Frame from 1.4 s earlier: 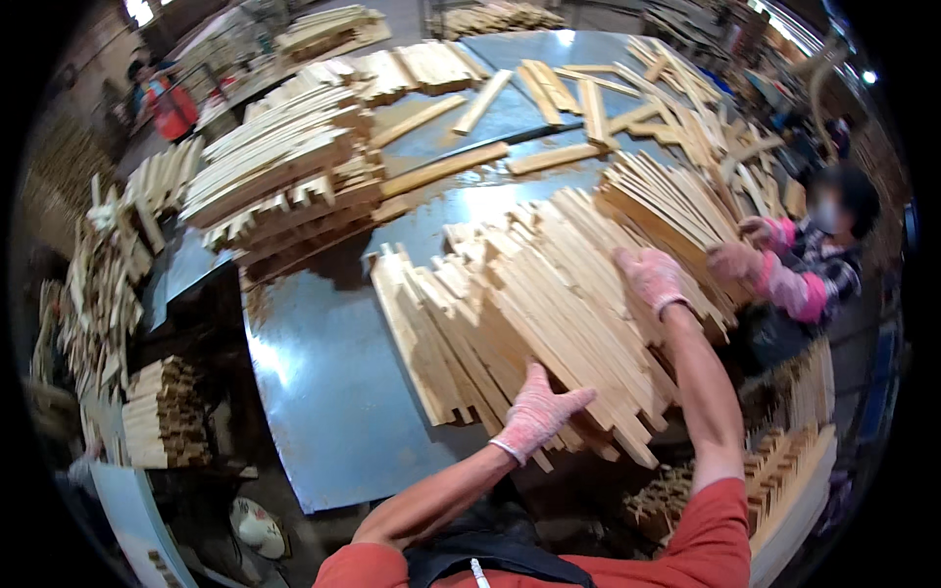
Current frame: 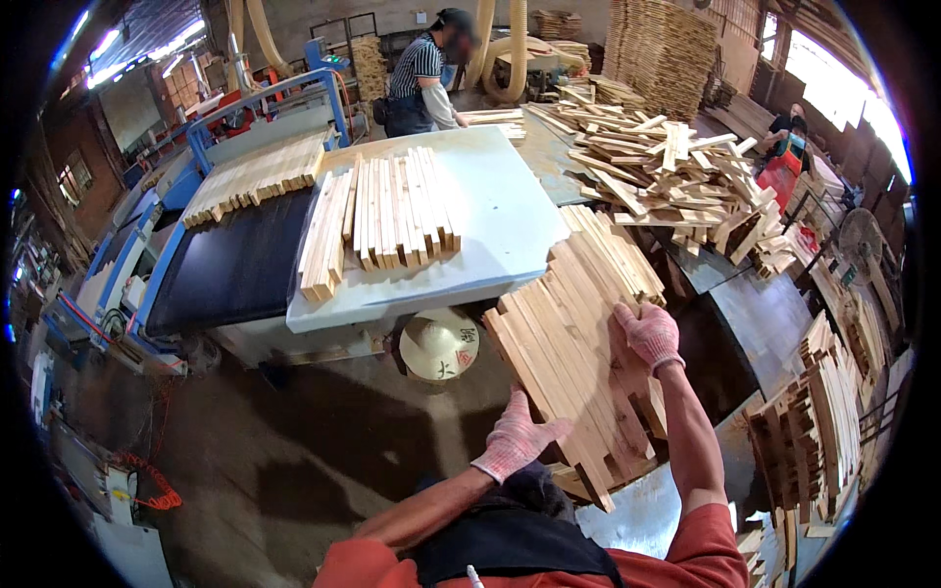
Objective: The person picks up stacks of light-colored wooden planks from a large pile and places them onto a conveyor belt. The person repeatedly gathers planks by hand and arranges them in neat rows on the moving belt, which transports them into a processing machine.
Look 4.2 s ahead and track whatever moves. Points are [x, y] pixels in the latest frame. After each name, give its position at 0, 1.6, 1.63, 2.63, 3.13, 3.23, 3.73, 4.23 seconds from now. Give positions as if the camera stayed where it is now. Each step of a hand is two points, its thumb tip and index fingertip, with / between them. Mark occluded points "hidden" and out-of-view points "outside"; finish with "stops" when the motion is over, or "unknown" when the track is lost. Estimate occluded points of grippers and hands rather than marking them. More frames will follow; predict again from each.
bundle of light wooden planks: [573, 353] [485, 200] [485, 202] [434, 179] [434, 179] [434, 179] hidden hidden
left hand: [565, 425]/[524, 378] [330, 233]/[306, 235] [331, 233]/[308, 236] [334, 253]/[329, 240] [283, 286]/[287, 281] [273, 333]/[277, 329] [406, 491]/[419, 498] [362, 488]/[374, 494]
right hand: [616, 307]/[636, 326] [544, 195]/[541, 204] [549, 197]/[544, 206] [469, 218]/[472, 221] [377, 286]/[378, 288] [362, 293]/[362, 292] [336, 320]/[334, 315] [287, 351]/[306, 365]

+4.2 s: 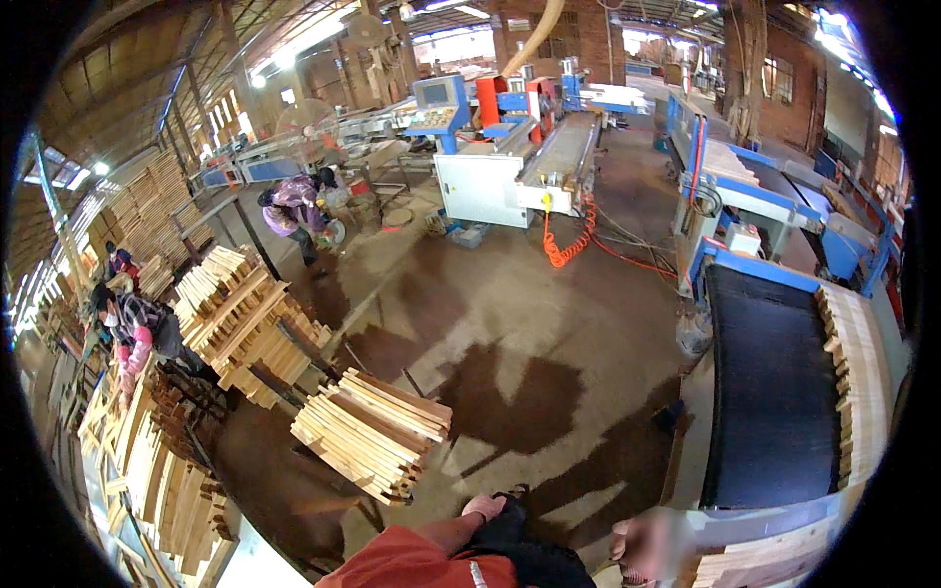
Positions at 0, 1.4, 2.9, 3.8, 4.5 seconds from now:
left hand: [501, 495]/[494, 498] [479, 484]/[473, 495] [476, 494]/[471, 503] [474, 501]/[472, 498] [491, 485]/[489, 483]
right hand: [645, 518]/[623, 534] [649, 419]/[599, 388] [684, 450]/[609, 424] [718, 509]/[648, 463] [737, 545]/[685, 486]

